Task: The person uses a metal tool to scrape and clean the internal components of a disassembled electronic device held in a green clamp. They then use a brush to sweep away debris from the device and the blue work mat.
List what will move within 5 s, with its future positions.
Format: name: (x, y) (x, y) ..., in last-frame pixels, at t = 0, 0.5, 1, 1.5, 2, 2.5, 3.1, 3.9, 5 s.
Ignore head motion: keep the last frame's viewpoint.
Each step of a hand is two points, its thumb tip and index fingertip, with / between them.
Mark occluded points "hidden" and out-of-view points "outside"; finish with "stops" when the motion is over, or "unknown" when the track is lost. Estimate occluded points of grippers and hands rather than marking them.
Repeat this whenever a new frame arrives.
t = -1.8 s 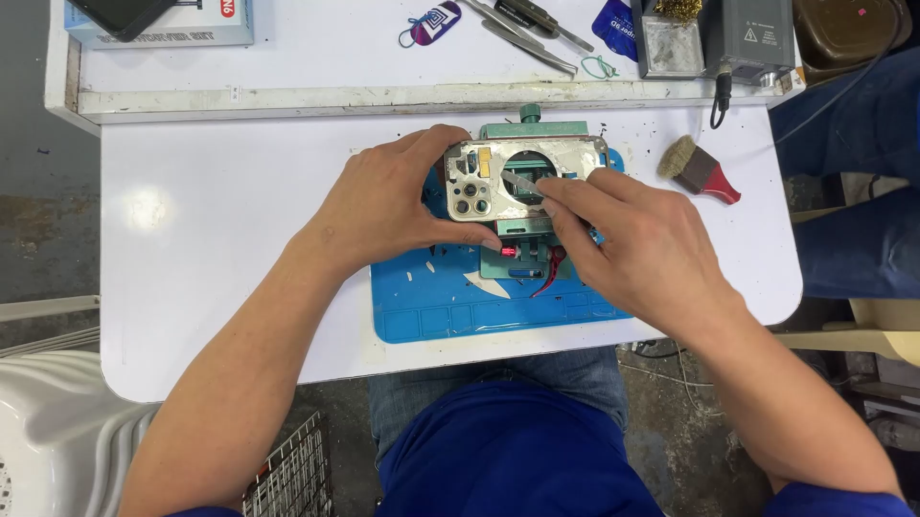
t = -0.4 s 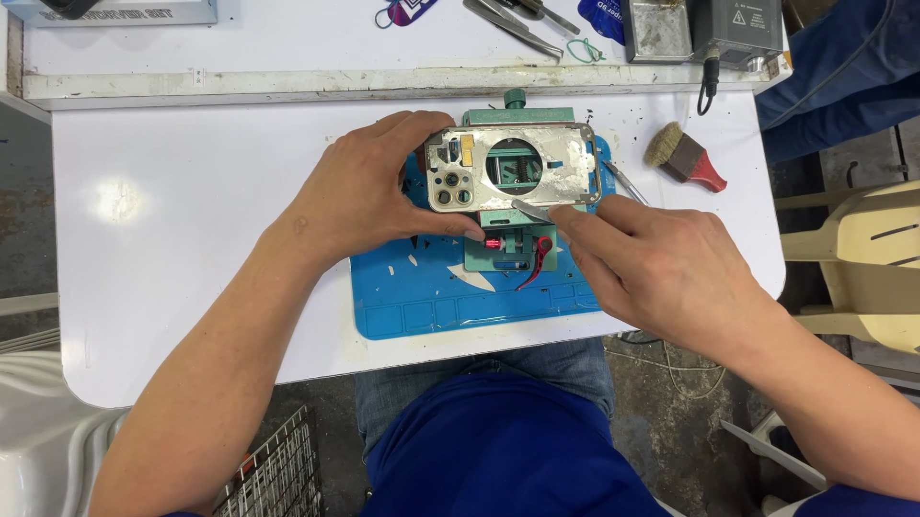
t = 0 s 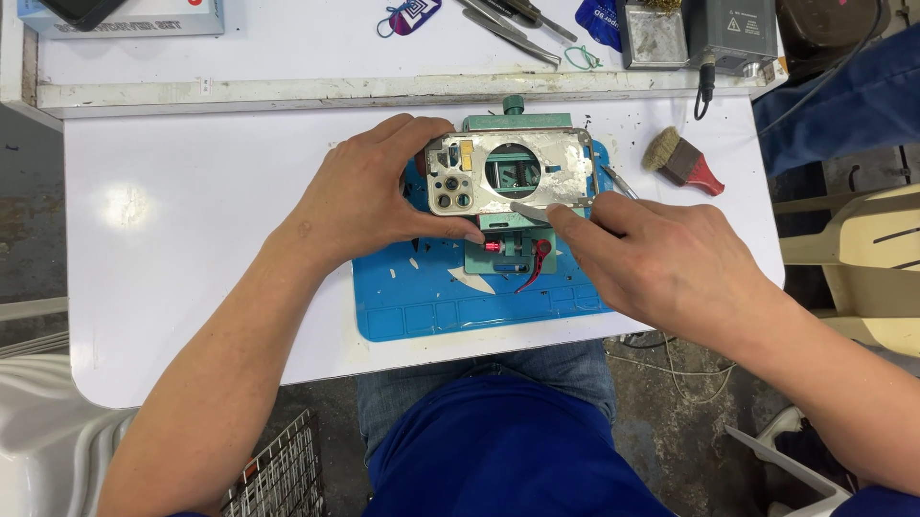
right hand: (585, 234)/(559, 213) (572, 240)/(560, 218) (568, 232)/(554, 214) (571, 247)/(554, 223) (592, 245)/(566, 236) (592, 231)/(555, 215) (575, 228)/(562, 197) (575, 245)/(544, 214) (576, 251)/(541, 216)

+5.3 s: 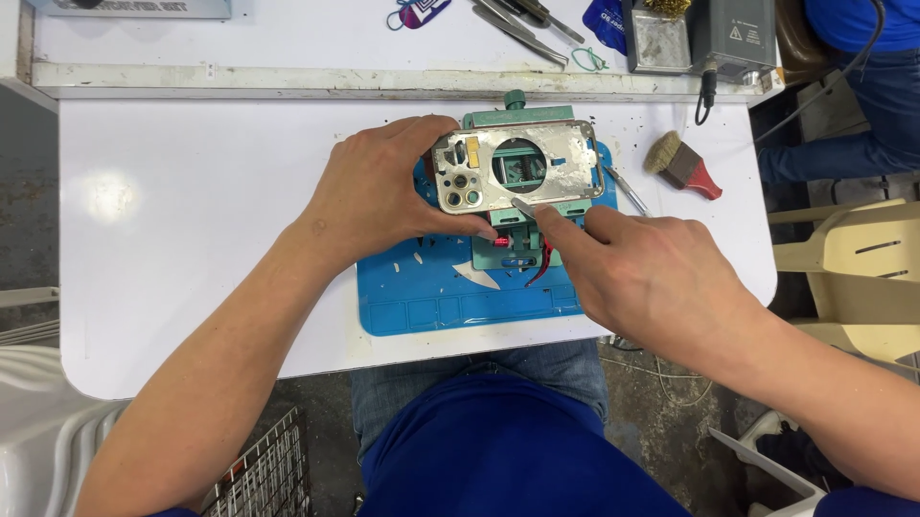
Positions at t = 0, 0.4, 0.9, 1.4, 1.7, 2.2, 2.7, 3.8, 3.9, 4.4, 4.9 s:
black-handled metal scraper: (539, 217) (544, 215) (540, 214) (539, 213) (545, 215) (539, 213) (552, 211) (707, 240) (713, 216) (597, 33) (599, 214)
slim silver craft knife: (628, 191) (628, 191) (628, 191) (628, 191) (628, 191) (628, 191) (628, 191) (657, 208) (658, 176) (518, 22) (508, 42)
right hand: (584, 249)/(545, 208) (579, 241)/(547, 208) (589, 249)/(548, 210) (585, 246)/(544, 207) (579, 245)/(550, 207) (586, 243)/(541, 206) (580, 235)/(556, 200) (680, 235)/(677, 227) (680, 207)/(685, 211) (559, 36)/(567, 36) (582, 220)/(570, 196)

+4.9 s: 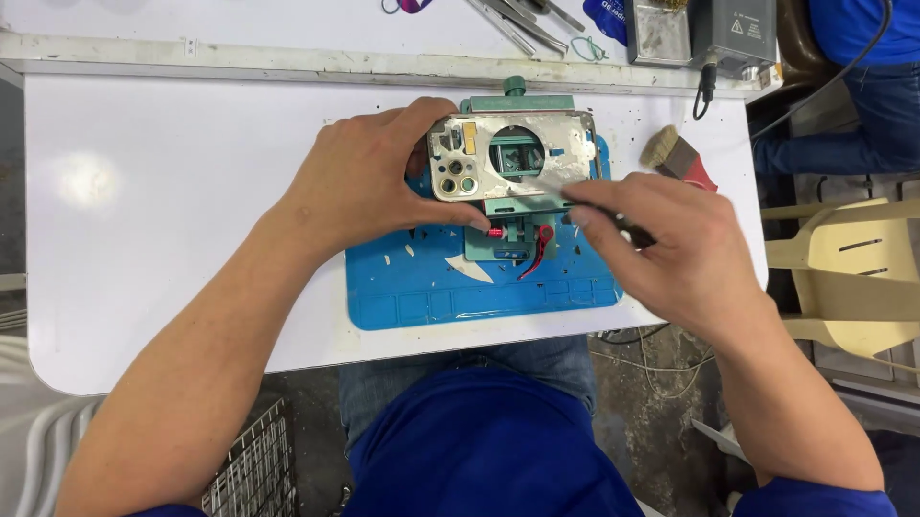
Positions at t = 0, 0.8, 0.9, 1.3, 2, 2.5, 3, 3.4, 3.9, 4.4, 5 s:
black-handled metal scraper: (597, 210) (540, 205) (541, 204) (536, 207) (536, 206) (540, 205) (539, 194) (536, 199) (551, 203) stops
right hand: (579, 216)/(568, 190) (564, 221)/(548, 202) (564, 223)/(544, 199) (568, 231)/(549, 209) (583, 232)/(544, 202) (572, 228)/(549, 205) (576, 212)/(539, 192) (602, 217)/(546, 193) (568, 212)/(538, 190) (554, 218)/(567, 201) (556, 220)/(583, 216)

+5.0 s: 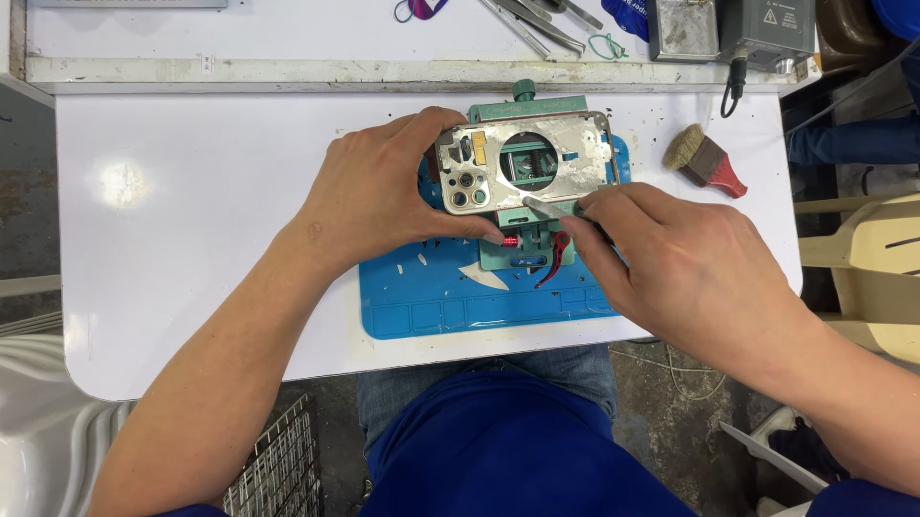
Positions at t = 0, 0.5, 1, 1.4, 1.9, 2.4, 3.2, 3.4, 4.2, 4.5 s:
right hand: (570, 229)/(598, 224) (556, 230)/(613, 254) (552, 235)/(599, 251) (549, 237)/(589, 255) (570, 225)/(594, 229) (561, 227)/(610, 245) (546, 233)/(590, 259) (551, 229)/(601, 248) (568, 217)/(606, 225) (561, 212)/(613, 233)

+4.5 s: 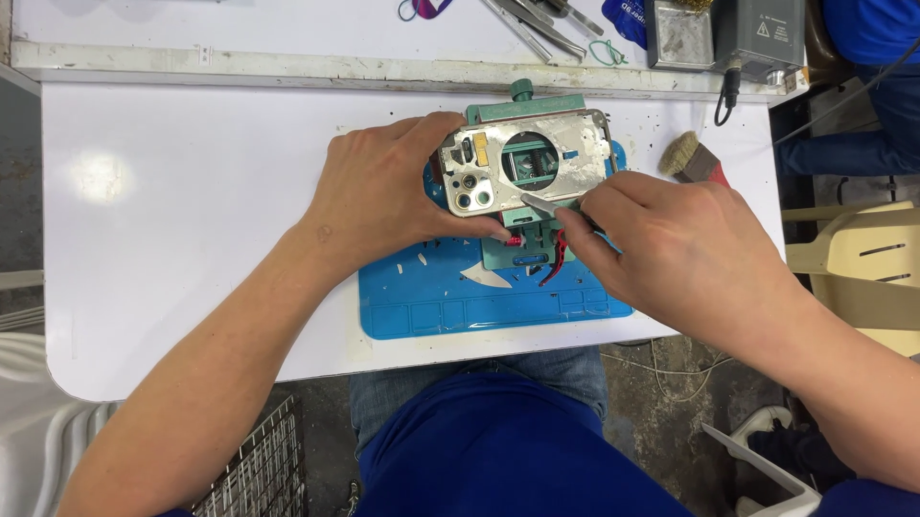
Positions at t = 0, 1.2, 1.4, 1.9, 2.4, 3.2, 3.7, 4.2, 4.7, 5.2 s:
silver phone chassis: (526, 162) (529, 162) (529, 161) (527, 162) (535, 167) (536, 163) (535, 163) (544, 148) (550, 152) (574, 161)
black-handled metal scraper: (562, 213) (564, 213) (562, 213) (553, 213) (533, 199) (567, 220) (563, 220) (587, 191) (638, 145) (605, 180)
left hand: (504, 240)/(462, 118) (503, 237)/(459, 121) (504, 238)/(460, 120) (505, 242)/(459, 121) (520, 247)/(466, 146) (503, 240)/(473, 123) (504, 241)/(476, 124) (499, 211)/(472, 87) (483, 164)/(477, 71) (587, 265)/(492, 135)
right hand: (564, 213)/(614, 234) (564, 222)/(603, 230) (561, 222)/(610, 237) (557, 223)/(609, 242) (530, 202)/(585, 242) (572, 224)/(615, 246) (556, 228)/(610, 259) (578, 197)/(608, 187) (630, 142)/(643, 159) (602, 181)/(597, 183)

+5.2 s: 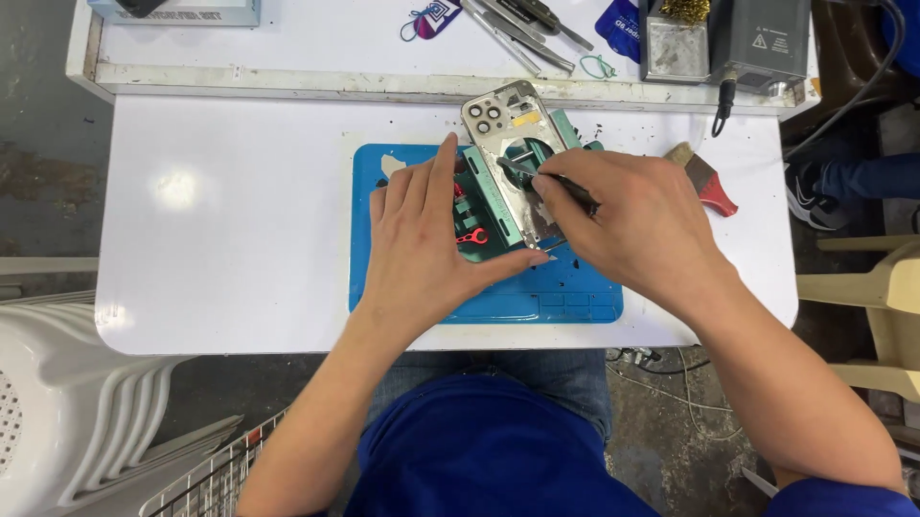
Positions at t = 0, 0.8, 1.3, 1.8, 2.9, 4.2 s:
black-handled metal scraper: (553, 181) (524, 173) (521, 175) stops
right hand: (549, 182)/(547, 184) (543, 177)/(550, 205) (536, 181)/(551, 207) (538, 183)/(550, 212) (529, 183)/(559, 218) (535, 190)/(563, 206)

